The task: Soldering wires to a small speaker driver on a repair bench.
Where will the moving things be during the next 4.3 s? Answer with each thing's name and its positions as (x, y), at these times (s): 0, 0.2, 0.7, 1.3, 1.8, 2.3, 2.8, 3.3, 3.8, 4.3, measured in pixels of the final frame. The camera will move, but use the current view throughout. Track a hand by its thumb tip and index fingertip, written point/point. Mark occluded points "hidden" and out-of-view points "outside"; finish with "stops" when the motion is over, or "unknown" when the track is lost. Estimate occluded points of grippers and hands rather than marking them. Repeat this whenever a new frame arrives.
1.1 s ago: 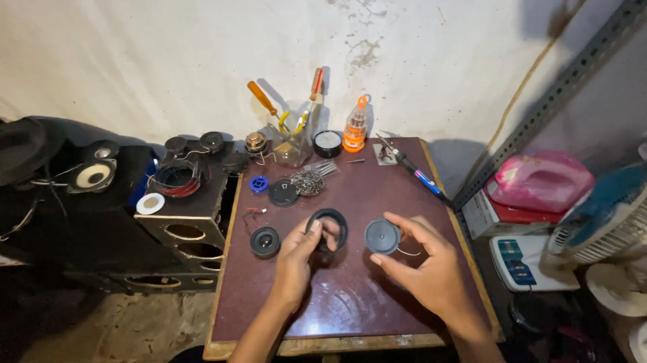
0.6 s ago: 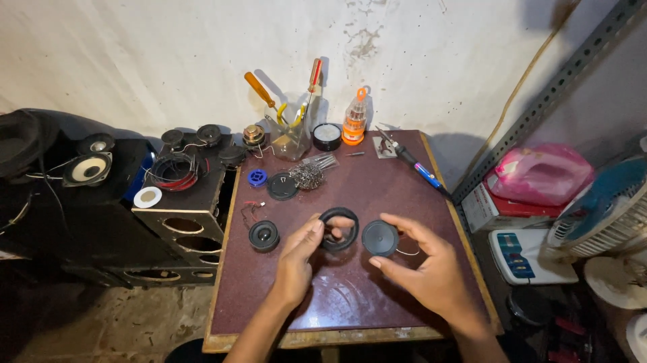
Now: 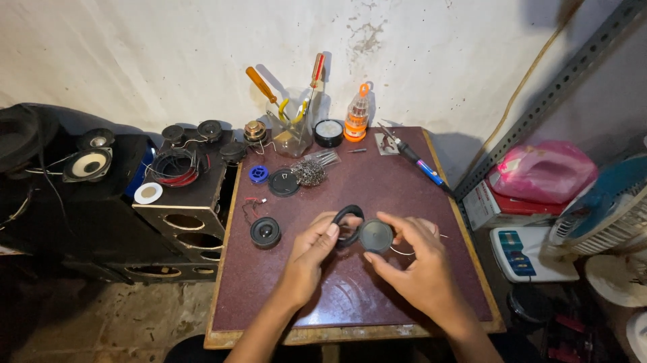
black rubber ring gasket: (347, 226) (356, 227) (342, 227) (342, 248) (343, 248) (351, 241) (351, 241) (355, 248) (355, 231) (364, 228)
small round speaker driver with white and red wires: (376, 236) (380, 233) (379, 233) (369, 239) (373, 237) (347, 216) (390, 237) (434, 211) (396, 230) (373, 233)
left hand: (336, 227)/(360, 223) (334, 228)/(365, 224) (335, 228)/(344, 212) (353, 237)/(355, 243) (353, 236)/(364, 234) (330, 224)/(340, 230) (366, 241)/(379, 257) (341, 250)/(334, 248) (343, 238)/(331, 215) (356, 243)/(357, 233)
right hand: (369, 257)/(378, 218) (371, 252)/(381, 217) (370, 253)/(386, 214) (362, 255)/(374, 225) (362, 257)/(380, 220) (403, 232)/(403, 211) (392, 262)/(390, 218) (443, 226)/(430, 195) (392, 251)/(396, 213) (364, 250)/(378, 216)

